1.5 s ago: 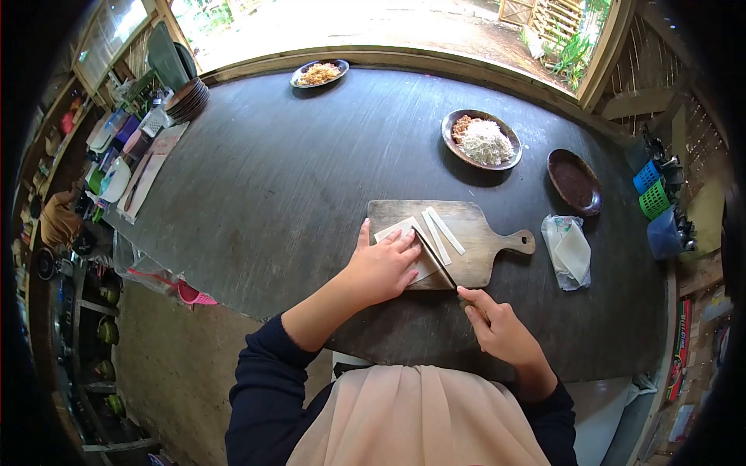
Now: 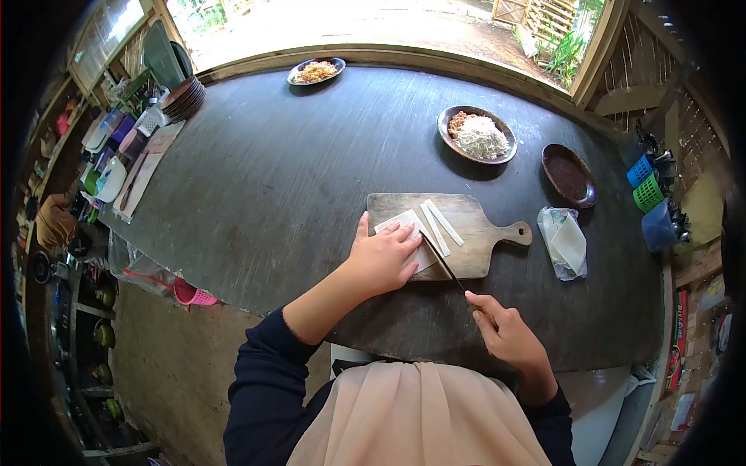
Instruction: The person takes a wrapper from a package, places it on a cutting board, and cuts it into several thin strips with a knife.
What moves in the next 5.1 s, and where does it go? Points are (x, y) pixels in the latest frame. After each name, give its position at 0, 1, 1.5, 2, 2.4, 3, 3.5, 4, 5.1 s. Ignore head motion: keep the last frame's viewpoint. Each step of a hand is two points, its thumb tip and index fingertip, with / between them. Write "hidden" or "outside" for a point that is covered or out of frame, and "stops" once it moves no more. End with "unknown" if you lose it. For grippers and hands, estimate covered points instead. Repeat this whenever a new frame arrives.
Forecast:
kitchen knife with dark blade: (457, 282) (458, 288) (461, 293) (471, 308) (468, 303) (451, 267) (437, 266) stops
right hand: (477, 316)/(469, 294) (477, 323)/(470, 301) (478, 328)/(473, 307) (491, 343)/(484, 325) (487, 336)/(478, 316) (472, 301)/(464, 280) (456, 300)/(448, 277) stops

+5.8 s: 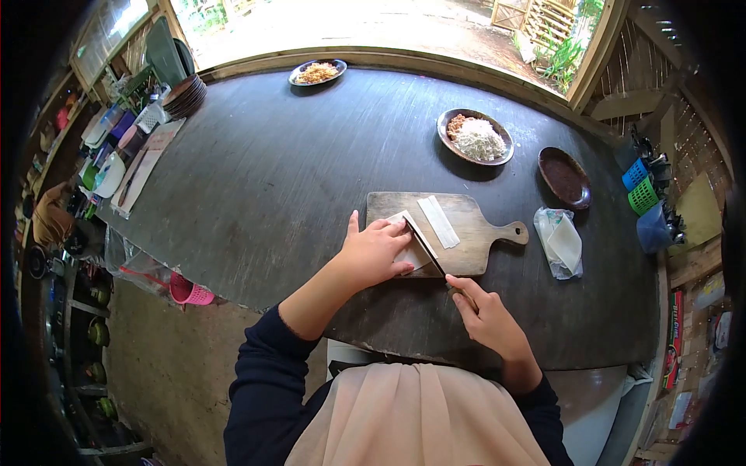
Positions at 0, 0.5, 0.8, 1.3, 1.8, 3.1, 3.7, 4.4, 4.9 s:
kitchen knife with dark blade: (439, 268) (443, 274) (447, 279) (450, 284) (450, 285) (454, 291) (442, 264) (431, 266) (430, 267)
right hand: (457, 299)/(451, 278) (461, 307)/(455, 285) (464, 312)/(458, 292) (467, 317)/(461, 296) (468, 318)/(462, 296) (473, 325)/(467, 305) (457, 292)/(449, 275) (448, 299)/(440, 277) (448, 297)/(439, 277)

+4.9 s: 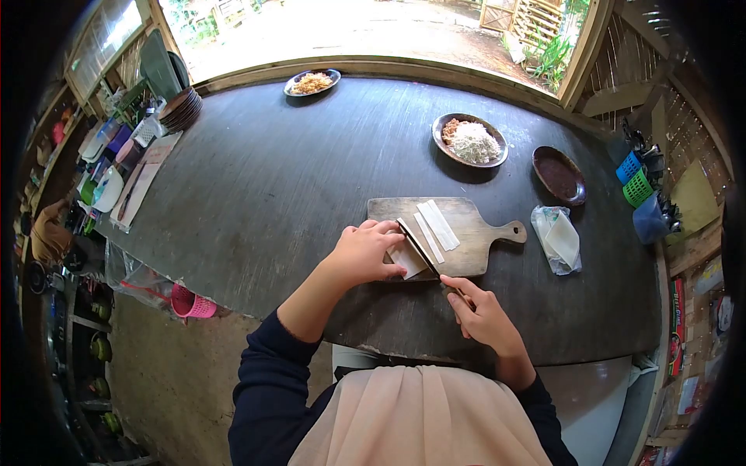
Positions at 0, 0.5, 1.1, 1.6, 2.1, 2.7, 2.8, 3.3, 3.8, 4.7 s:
kitchen knife with dark blade: (432, 269) (430, 267) (437, 276) (440, 276) (441, 276) (448, 285) (448, 285) (445, 281) (447, 286) (460, 306)
left hand: (403, 275)/(397, 240) (403, 276)/(397, 240) (403, 276)/(397, 240) (404, 277)/(399, 244) (413, 269)/(403, 248) (413, 267)/(402, 248) (412, 270)/(402, 248) (403, 273)/(410, 255) stops
right hand: (451, 298)/(442, 278) (447, 294)/(440, 275) (454, 304)/(447, 283) (458, 301)/(450, 282) (460, 307)/(453, 289) (468, 317)/(460, 298) (468, 317)/(460, 298) (464, 314)/(457, 295) (465, 318)/(459, 297) (479, 339)/(473, 319)

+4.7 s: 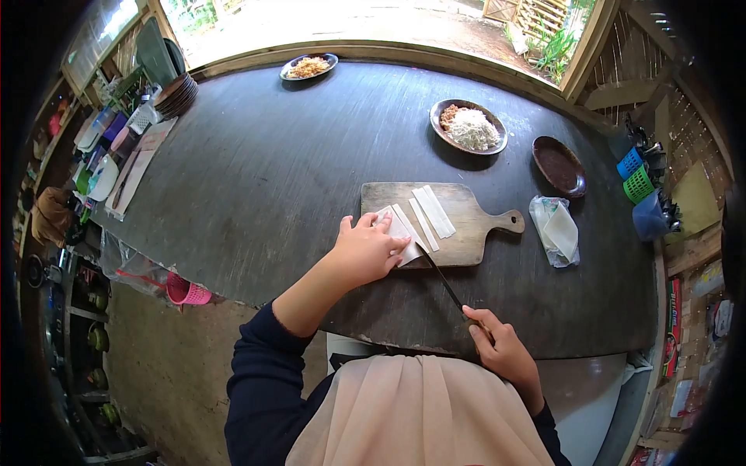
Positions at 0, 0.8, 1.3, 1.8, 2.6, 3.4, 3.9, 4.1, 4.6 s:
kitchen knife with dark blade: (455, 296) (446, 282) (434, 256) (425, 259) (423, 260) (420, 259) (421, 257) (421, 258) (426, 265)
left hand: (397, 260)/(406, 242) (400, 256)/(405, 243) (396, 257)/(394, 228) (395, 258)/(390, 228) (394, 258)/(389, 229) (393, 258)/(388, 234) stops
right hand: (473, 330)/(467, 310) (465, 315)/(459, 295) (450, 285)/(442, 266) (443, 291)/(434, 270) (442, 291)/(432, 271) (438, 292)/(432, 273) (438, 290)/(432, 271) (439, 287)/(432, 269) (443, 295)/(437, 276)

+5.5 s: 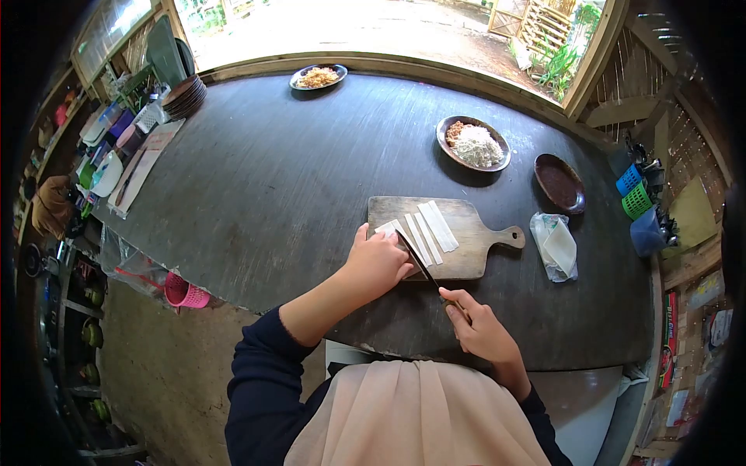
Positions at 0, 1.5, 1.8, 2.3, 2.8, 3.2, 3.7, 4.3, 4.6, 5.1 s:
kitchen knife with dark blade: (432, 280) (456, 316) (457, 319) (433, 279) (427, 269) (421, 273) (444, 264) (422, 274) stops
left hand: (407, 272)/(398, 265) (409, 269)/(402, 257) (408, 270)/(401, 257) (401, 273)/(388, 247) (400, 279)/(386, 245) (398, 276)/(386, 242) stops
right hand: (449, 311)/(443, 294) (476, 347)/(468, 330) (476, 348)/(468, 331) (451, 305)/(442, 289) (446, 298)/(436, 281) (442, 304)/(432, 286) (456, 298)/(449, 279) (441, 306)/(431, 286) stops

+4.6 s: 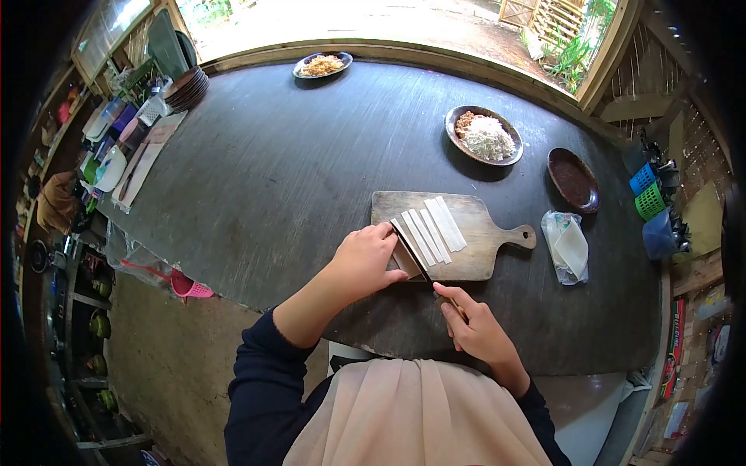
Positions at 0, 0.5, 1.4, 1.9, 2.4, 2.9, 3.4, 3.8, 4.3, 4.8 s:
kitchen knife with dark blade: (427, 275) (426, 275) (425, 274) (426, 276) (432, 286) (433, 288) (436, 293) (437, 297) (437, 297) (434, 289)
left hand: (403, 276)/(394, 237) (402, 276)/(394, 238) (401, 274)/(391, 244) (400, 272)/(389, 245) (401, 276)/(390, 241) (402, 276)/(391, 250) (406, 273)/(393, 258) (405, 272)/(394, 255) (406, 278)/(397, 268) (403, 281)/(398, 266)
right hand: (444, 309)/(436, 287) (445, 308)/(435, 289) (445, 307)/(437, 289) (444, 311)/(437, 292) (451, 318)/(443, 297) (452, 322)/(445, 302) (454, 326)/(447, 306) (455, 331)/(448, 310) (455, 330)/(448, 310) (452, 324)/(445, 303)

